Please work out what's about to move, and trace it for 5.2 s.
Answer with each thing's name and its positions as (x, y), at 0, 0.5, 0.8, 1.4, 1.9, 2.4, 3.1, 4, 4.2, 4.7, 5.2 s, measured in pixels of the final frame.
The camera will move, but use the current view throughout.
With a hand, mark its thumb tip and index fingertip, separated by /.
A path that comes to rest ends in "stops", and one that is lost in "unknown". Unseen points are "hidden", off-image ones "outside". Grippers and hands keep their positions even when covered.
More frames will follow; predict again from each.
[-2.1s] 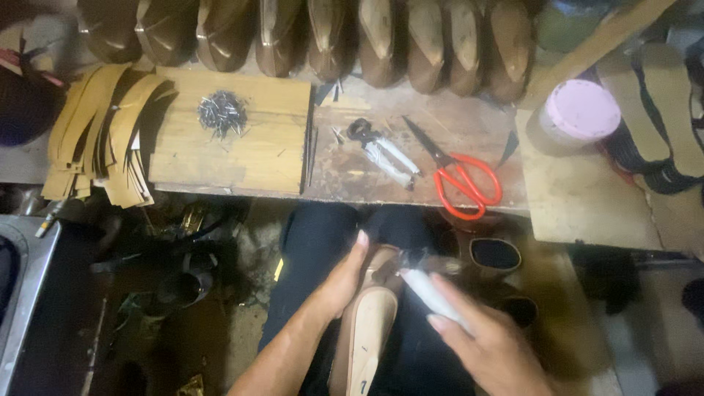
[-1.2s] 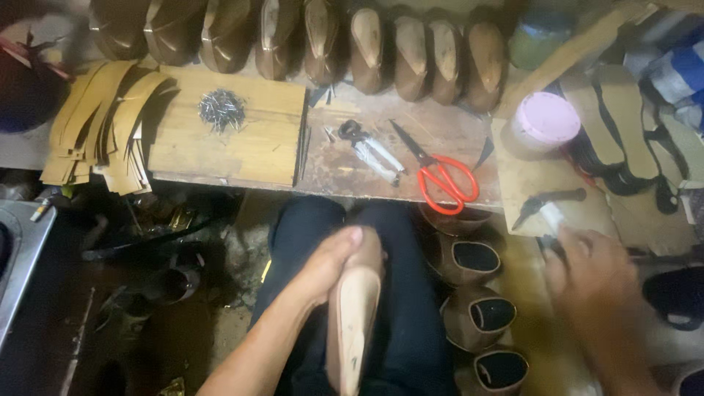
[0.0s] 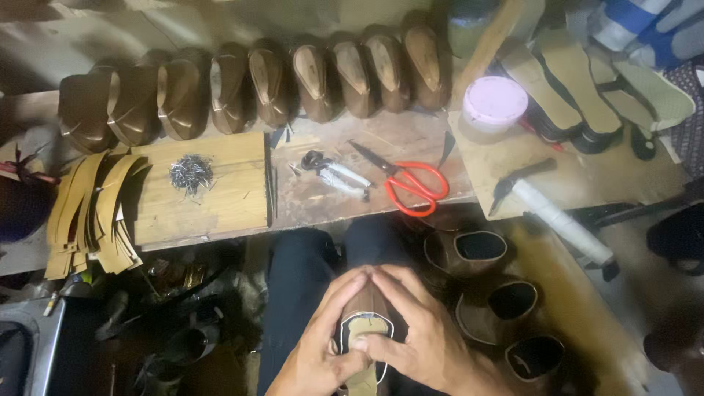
brown shoe on a wooden last: (366, 341) (366, 341) (361, 345) (351, 345) (344, 344) (327, 320) (356, 320) (334, 323) (328, 320) (326, 314) (318, 322)
pincers with white handles: (336, 175) (336, 175) (336, 175) (336, 175) (336, 175) (328, 150) (404, 319) (391, 290) (375, 289) (254, 191) (362, 278)
left hand: (367, 353)/(362, 281) (369, 329)/(358, 272) (357, 348)/(353, 277) (342, 310)/(341, 277) (320, 299)/(336, 282) (308, 278)/(324, 262) (358, 313)/(347, 255) (339, 294)/(323, 249) (329, 292)/(316, 248) (330, 290)/(314, 246) (322, 289)/(308, 252)
right hand: (366, 339)/(375, 273) (375, 317)/(372, 284) (376, 315)/(368, 291) (364, 298)/(356, 282) (371, 200)/(373, 189) (343, 165)/(343, 151) (406, 331)/(397, 326) (382, 301)/(375, 275) (362, 299)/(358, 281) (261, 198)/(260, 193) (349, 281)/(351, 283)

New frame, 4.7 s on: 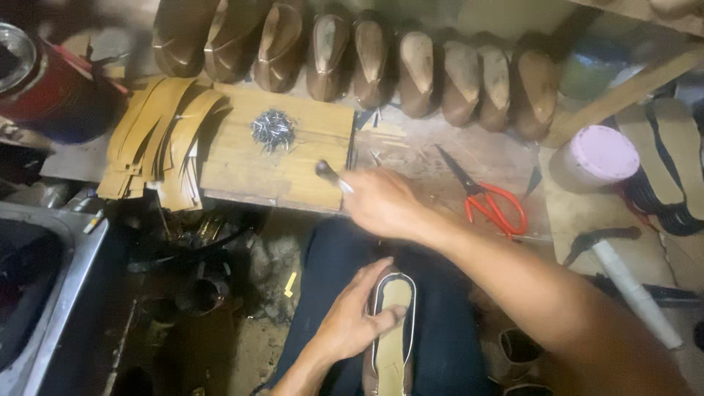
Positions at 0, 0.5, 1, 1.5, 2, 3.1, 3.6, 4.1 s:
brown shoe on a wooden last: (391, 335) (385, 343) (450, 380) (448, 387) (408, 370) (423, 391) (415, 382) (399, 360)
pincers with white handles: (343, 185) (445, 313) outside outside (438, 356) outside (454, 388) outside
left hand: (402, 313)/(387, 259) (398, 311)/(385, 265) (452, 392)/(456, 328) (453, 386)/(451, 326) (417, 341)/(414, 292) (411, 366)/(423, 329) (415, 349)/(418, 309) (388, 314)/(388, 282)
right hand: (353, 196)/(349, 189) (437, 316)/(431, 314) outside outside (425, 361)/(425, 330) outside/(441, 391) (443, 386)/(422, 370) outside

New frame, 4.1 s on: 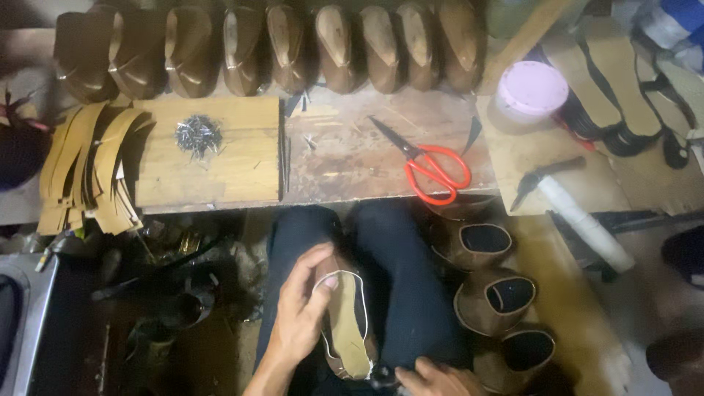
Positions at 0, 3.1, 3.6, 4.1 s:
brown shoe on a wooden last: (347, 321) outside outside (233, 267)
left hand: (329, 280)/(329, 251) outside outside (209, 337)/(197, 277)

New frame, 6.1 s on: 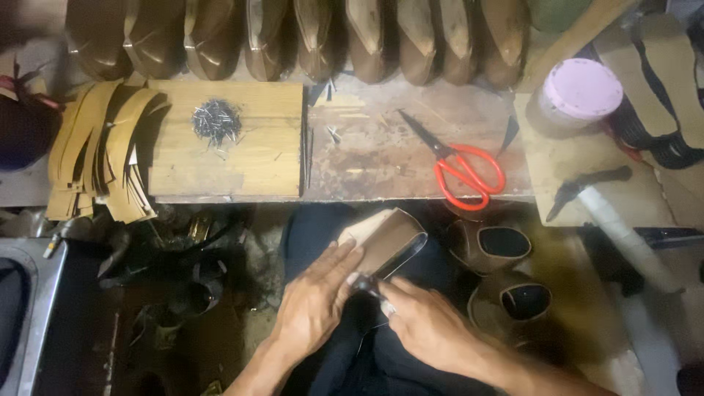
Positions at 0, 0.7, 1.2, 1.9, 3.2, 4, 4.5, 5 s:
brown shoe on a wooden last: (368, 253) (373, 248) (378, 243) (382, 243) (365, 262) (368, 250) stops
pincers with white handles: (382, 300) (398, 288) (406, 274) (432, 265) (420, 269) (383, 286) (388, 321) (387, 303)
left hand: (351, 279)/(358, 247) (353, 280)/(366, 241) (366, 268)/(372, 232) (369, 266)/(380, 219) (367, 260)/(372, 228) (350, 290)/(353, 230) (344, 288)/(347, 226) (341, 286)/(351, 231)
right hand: (387, 317)/(372, 281) (394, 302)/(385, 273) (410, 285)/(405, 254) (424, 272)/(419, 249) (415, 275)/(425, 278) (382, 300)/(394, 298) (375, 314)/(382, 300) (385, 309)/(395, 308)

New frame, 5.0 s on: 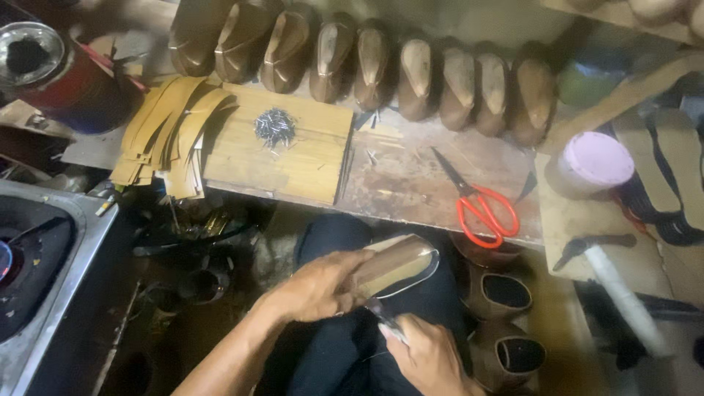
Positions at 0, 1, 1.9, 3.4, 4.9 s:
brown shoe on a wooden last: (380, 271) (386, 270) (393, 275) (402, 276) (407, 275)
pincers with white handles: (391, 327) (393, 339) (383, 324) (431, 318) (453, 312)
left hand: (353, 301)/(371, 253) (347, 305)/(360, 265) (371, 300)/(380, 258) (371, 299)/(392, 261) (393, 287)/(408, 243)
right hand: (388, 332)/(397, 333) (395, 347)/(389, 325) (386, 339)/(393, 311) (426, 325)/(421, 316) (437, 309)/(437, 301)

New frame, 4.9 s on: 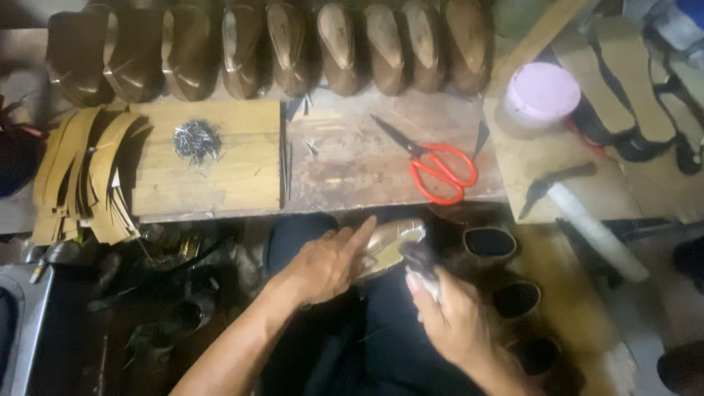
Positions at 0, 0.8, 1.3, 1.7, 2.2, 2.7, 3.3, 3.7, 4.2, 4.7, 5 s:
brown shoe on a wooden last: (374, 251) (345, 245) (344, 242) (348, 242) (342, 312) (382, 331) (330, 309) (101, 316) outside outside (241, 343)
pincers with white handles: (425, 277) (391, 264) (393, 280) (440, 267) (444, 278) (440, 295) (404, 245) (389, 245) (380, 245) (390, 245) (421, 247)
left hand: (363, 266)/(368, 219) (295, 270)/(301, 243) (294, 267)/(300, 241) (294, 266)/(301, 239) (292, 289)/(311, 265) (386, 363)/(383, 279) (300, 334)/(315, 264) (107, 348)/(39, 319) outside outside (195, 321)/(181, 260)
right hand: (407, 279)/(408, 270) (389, 279)/(399, 277) (382, 286)/(383, 280) (416, 269)/(410, 259) (434, 286)/(437, 302) (429, 299)/(428, 304) (395, 250)/(395, 256) (378, 249)/(383, 238) (370, 248)/(375, 239) (380, 249)/(388, 236) (402, 252)/(404, 240)

